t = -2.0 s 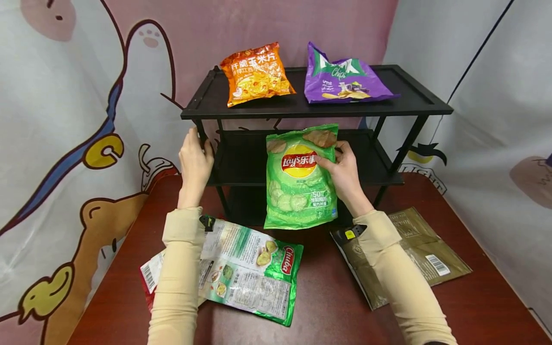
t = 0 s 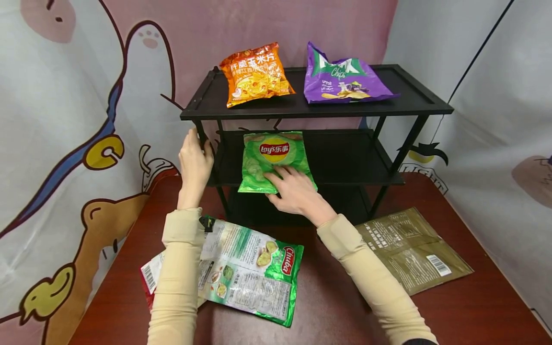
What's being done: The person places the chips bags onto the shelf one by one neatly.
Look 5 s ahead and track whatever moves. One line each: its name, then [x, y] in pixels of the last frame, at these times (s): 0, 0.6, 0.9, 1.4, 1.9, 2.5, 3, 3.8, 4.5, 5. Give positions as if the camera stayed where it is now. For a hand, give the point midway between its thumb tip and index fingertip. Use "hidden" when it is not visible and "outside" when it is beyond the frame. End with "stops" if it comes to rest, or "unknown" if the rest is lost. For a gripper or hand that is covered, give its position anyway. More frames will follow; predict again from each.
green Lay's chips bag: [275, 163] [272, 156] [268, 156] [264, 152] stops
green and white Chuba cassava chips bag: [247, 270] [247, 270] [247, 270] [247, 270] [247, 270] [246, 269] [247, 265] [265, 251] [293, 254] [304, 247]
right hand: [272, 184] [270, 179] [266, 186] [264, 183] [267, 227] [269, 288] [275, 289] [316, 272] [344, 256] [344, 245]

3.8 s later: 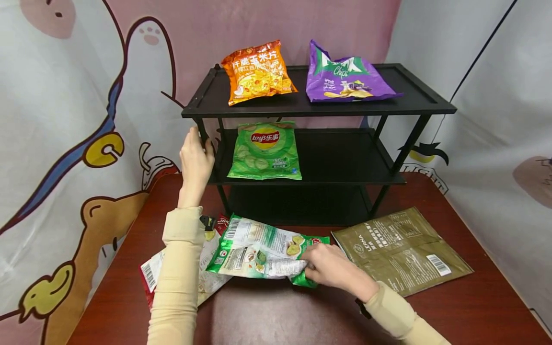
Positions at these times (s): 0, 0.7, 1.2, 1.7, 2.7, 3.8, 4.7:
green and white Chuba cassava chips bag: [267, 250] [294, 253] [305, 246] [308, 235] [319, 243] [295, 264] [311, 277]
right hand: [317, 271] [345, 256] [345, 244] [351, 225] [369, 226] [326, 216] [325, 228]

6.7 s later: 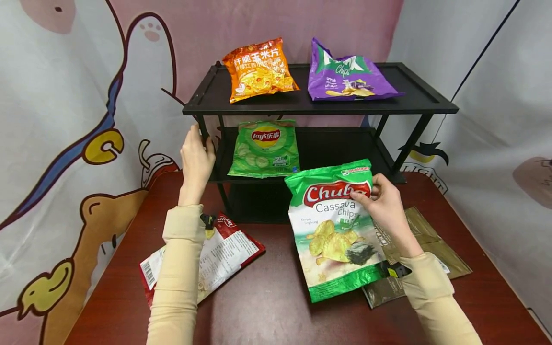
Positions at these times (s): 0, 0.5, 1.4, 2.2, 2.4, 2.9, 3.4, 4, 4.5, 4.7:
green and white Chuba cassava chips bag: [336, 232] [349, 189] [348, 174] [348, 169] [345, 165] [341, 156] stops
right hand: [364, 191] [381, 148] [375, 137] [341, 199] [343, 190] [335, 180] [331, 180] [398, 177] [397, 204] [389, 221]

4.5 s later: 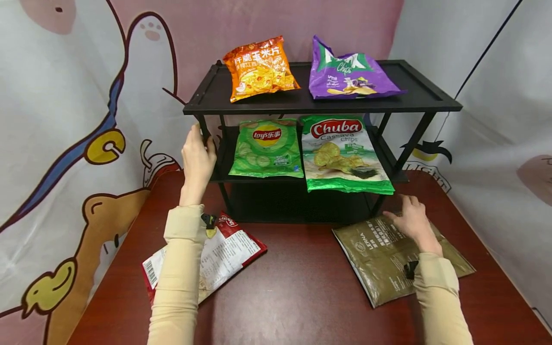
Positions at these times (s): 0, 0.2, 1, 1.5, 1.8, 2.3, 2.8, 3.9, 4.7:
brown and pale blue cassava chips bag: [402, 255] [403, 255] [412, 253] [413, 226] [418, 211] [420, 222] [422, 226] [421, 263] [421, 263]
right hand: [400, 203] [391, 220] [407, 224] [436, 207] [447, 205] [442, 223] [442, 234] [427, 246] [403, 234]

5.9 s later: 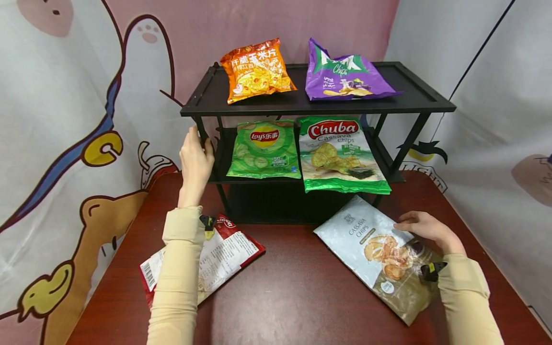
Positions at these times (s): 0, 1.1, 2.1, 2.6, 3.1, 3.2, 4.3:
brown and pale blue cassava chips bag: [380, 256] [337, 252] [340, 228] [339, 217] [338, 209] [337, 208] [337, 201]
right hand: [404, 225] [365, 232] [348, 230] [338, 248] [336, 240] [336, 238] [334, 226]

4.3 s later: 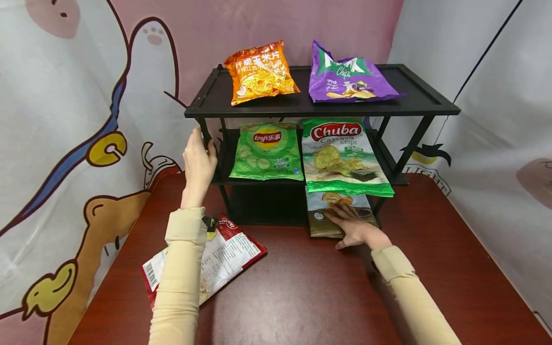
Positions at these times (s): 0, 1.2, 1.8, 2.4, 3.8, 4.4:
red and white Chuba cassava chips bag: [205, 264] [205, 264] [205, 264] [207, 263] [188, 218] [199, 253]
left hand: [213, 134] [214, 135] [211, 221] [213, 234] [190, 219] [215, 270]
right hand: [337, 228] [420, 135] stops

